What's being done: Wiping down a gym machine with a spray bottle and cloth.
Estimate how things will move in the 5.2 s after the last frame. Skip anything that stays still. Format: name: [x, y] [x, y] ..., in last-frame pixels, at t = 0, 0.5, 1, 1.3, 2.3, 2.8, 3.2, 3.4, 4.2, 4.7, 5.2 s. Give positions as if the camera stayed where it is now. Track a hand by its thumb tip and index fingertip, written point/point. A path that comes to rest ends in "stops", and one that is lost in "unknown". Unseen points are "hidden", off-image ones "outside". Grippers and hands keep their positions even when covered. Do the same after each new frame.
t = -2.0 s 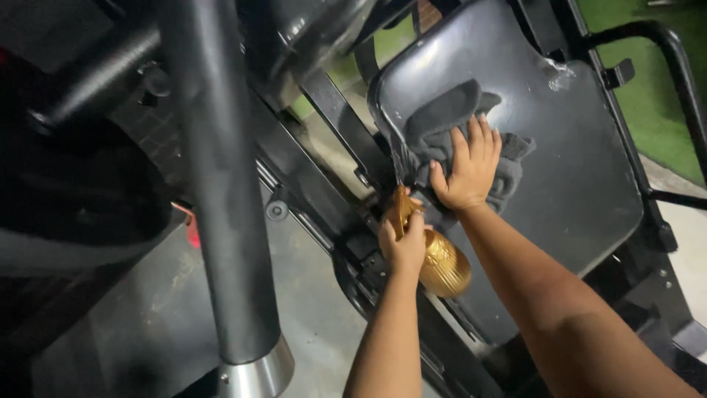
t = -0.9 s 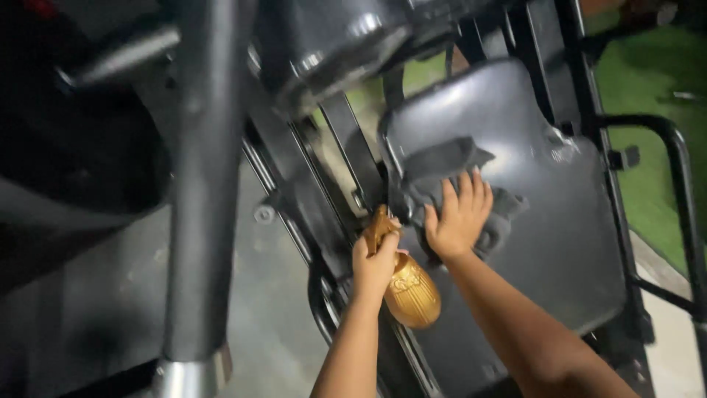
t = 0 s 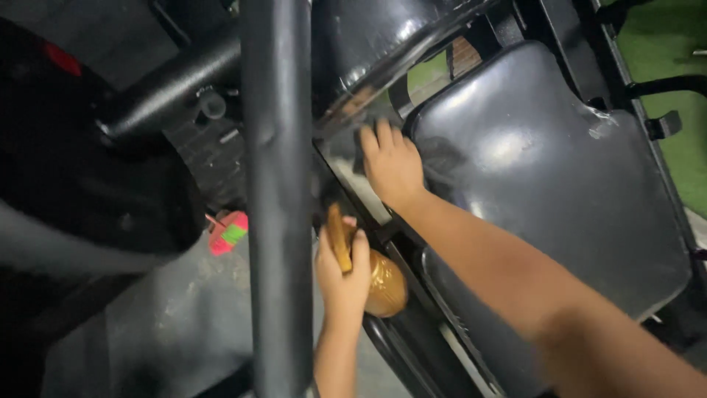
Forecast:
gold spray bottle: [372, 274] [380, 279] [372, 272] [376, 281] [377, 276] [375, 281] [375, 281] [374, 283] [482, 279] [518, 253] [524, 259]
dark grey cloth: [395, 146] [372, 163] [360, 176] [327, 141] [350, 202] [416, 122] [441, 221] [466, 110] [575, 222] [563, 158] [558, 87]
left hand: [360, 233]/[347, 220] [365, 256]/[354, 241] [361, 244]/[340, 233] [366, 250]/[343, 247] [367, 253]/[341, 249] [364, 257]/[343, 250] [370, 258]/[347, 251] [371, 261]/[345, 253] [461, 244]/[458, 222] [510, 211]/[506, 194] [513, 211]/[501, 190]
right hand: [364, 163]/[356, 137] [370, 181]/[369, 157] [364, 186]/[362, 150] [347, 143]/[324, 107] [351, 231]/[335, 229] [407, 167]/[386, 134] [444, 248]/[436, 233] [430, 137]/[457, 95] [561, 223]/[599, 201] [539, 188]/[559, 145] [507, 130]/[528, 91]

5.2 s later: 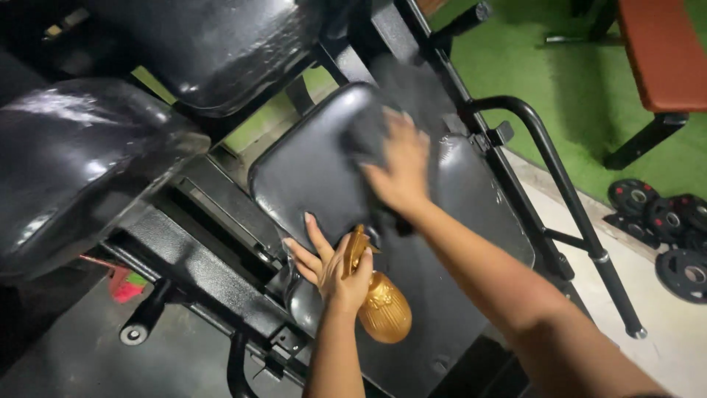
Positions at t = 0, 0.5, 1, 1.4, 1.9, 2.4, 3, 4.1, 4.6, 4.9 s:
gold spray bottle: [380, 298] [375, 294] [372, 304] [337, 324] [268, 380] [281, 367] [374, 266] [399, 135] [382, 163] [384, 166]
dark grey cloth: [402, 127] [430, 174] [508, 287] [393, 299] [414, 242] [326, 291] [438, 195] [439, 188] [435, 189] [421, 117]
left hand: [368, 252]/[359, 231] [362, 249]/[355, 233] [363, 257]/[358, 240] [330, 293]/[330, 262] [255, 354]/[262, 323] [272, 338]/[271, 303] [382, 233]/[369, 215] [395, 79]/[397, 81] [367, 126]/[372, 110] [368, 126]/[369, 114]
right hand: [365, 169]/[376, 131] [434, 177]/[444, 142] [508, 275]/[525, 271] [356, 356]/[363, 331] [389, 259]/[402, 236] [330, 354]/[303, 329] [421, 220]/[431, 189] [423, 191]/[450, 162] [420, 195]/[441, 167] [420, 127]/[437, 102]

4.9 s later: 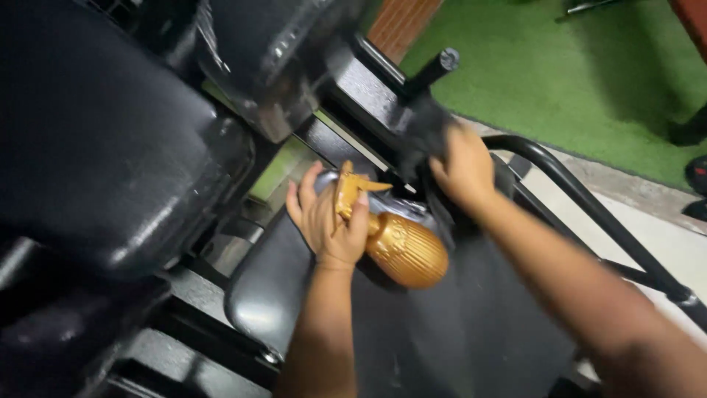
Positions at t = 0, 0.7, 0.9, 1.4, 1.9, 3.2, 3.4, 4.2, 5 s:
gold spray bottle: [397, 241] [402, 243] [400, 239] [404, 240] [394, 246] [409, 247] [406, 251] outside outside
dark grey cloth: [433, 149] [427, 131] [459, 166] [321, 146] [395, 158] [460, 199] [521, 246] [430, 372] [427, 364]
left hand: [365, 197]/[365, 178] [376, 196]/[371, 175] [372, 193]/[367, 176] [376, 195]/[368, 176] [363, 199]/[357, 179] [382, 198]/[369, 169] [374, 202]/[359, 172] [339, 396]/[333, 345] outside
right hand: [434, 161]/[449, 127] [439, 157]/[416, 132] [471, 186]/[448, 158] [360, 177]/[331, 154] [409, 150]/[391, 133] [451, 237]/[450, 203] [522, 272]/[533, 244] outside/[431, 380] outside/[432, 387]

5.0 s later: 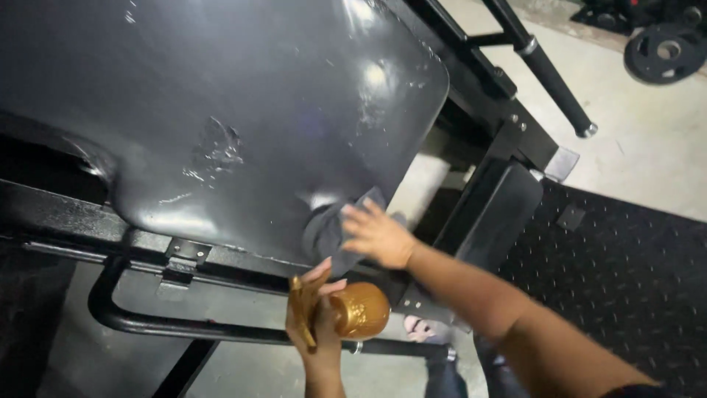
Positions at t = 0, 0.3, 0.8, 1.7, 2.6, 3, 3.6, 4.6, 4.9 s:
gold spray bottle: [346, 311] [365, 315] [395, 328] [468, 316] [454, 309] [453, 307] [480, 277] [473, 279] [470, 276]
dark grey cloth: [340, 230] [410, 124] [390, 218] [475, 152] [506, 163] [452, 264] [523, 198] [522, 173] [465, 228]
left hand: [324, 295]/[332, 284] [347, 304]/[344, 274] [390, 311]/[377, 287] [477, 294]/[465, 282] [459, 301]/[448, 283] [455, 301]/[444, 281] [484, 272]/[478, 254] [475, 277]/[466, 257] [472, 275]/[460, 257]
right hand: [367, 253]/[346, 247] [406, 157]/[412, 126] [406, 247]/[400, 216] [490, 175]/[481, 147] [493, 184]/[498, 159] [452, 285]/[448, 263] [515, 203]/[535, 182] [498, 188]/[517, 163] [460, 257]/[447, 242]

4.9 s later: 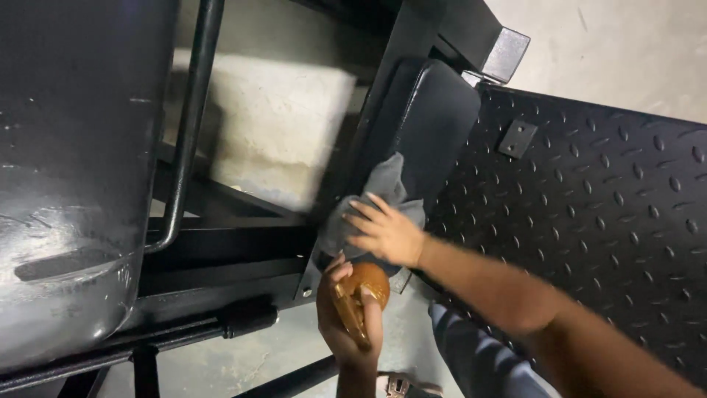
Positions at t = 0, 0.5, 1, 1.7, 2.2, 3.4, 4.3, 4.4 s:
gold spray bottle: [360, 293] [360, 291] [350, 289] [333, 284] [335, 286] [351, 288] [394, 297] [400, 297]
dark grey cloth: [371, 210] [406, 61] [428, 37] outside [369, 2] [457, 57] [507, 159] [519, 167]
left hand: [362, 292]/[345, 269] [363, 291]/[346, 266] [355, 291]/[336, 266] [338, 277]/[316, 256] [340, 274]/[316, 250] [356, 277]/[333, 248] [410, 289]/[392, 245] [415, 286]/[400, 247]
right hand: [371, 247]/[351, 232] [412, 15]/outside [423, 63]/[430, 34] outside [398, 15]/outside [477, 69]/[480, 53] [514, 205]/[514, 176] [518, 215]/[521, 181]

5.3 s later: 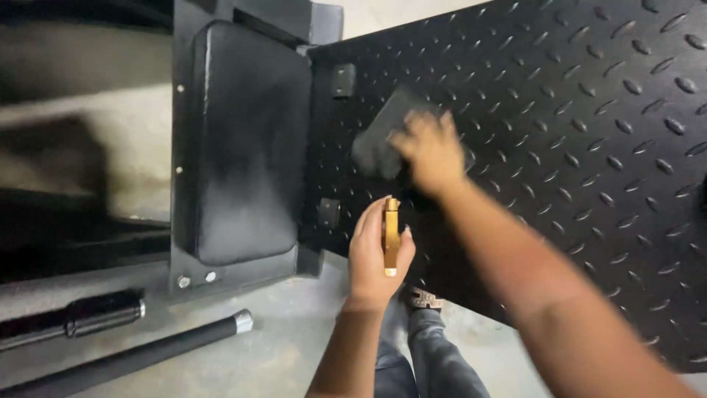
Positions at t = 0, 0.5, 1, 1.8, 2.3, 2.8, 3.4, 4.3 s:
gold spray bottle: [392, 237] [384, 254] [376, 260] [368, 269] [440, 280] [572, 275] [528, 266] [471, 263]
dark grey cloth: [400, 135] [421, 115] [432, 92] [356, 160] [586, 91] [684, 241] [652, 70] [655, 60]
left hand: [404, 228]/[387, 195] [395, 244]/[381, 213] [384, 248]/[370, 219] [380, 250]/[361, 234] [447, 274]/[435, 242] [604, 275]/[594, 253] [548, 270]/[538, 235] [488, 259]/[472, 226]
right hand: [412, 154]/[393, 137] [425, 154]/[408, 132] [443, 136]/[437, 104] [374, 188]/[345, 168] [575, 145]/[581, 91] [654, 289]/[669, 240] [663, 118]/[680, 67] [648, 94]/[679, 46]

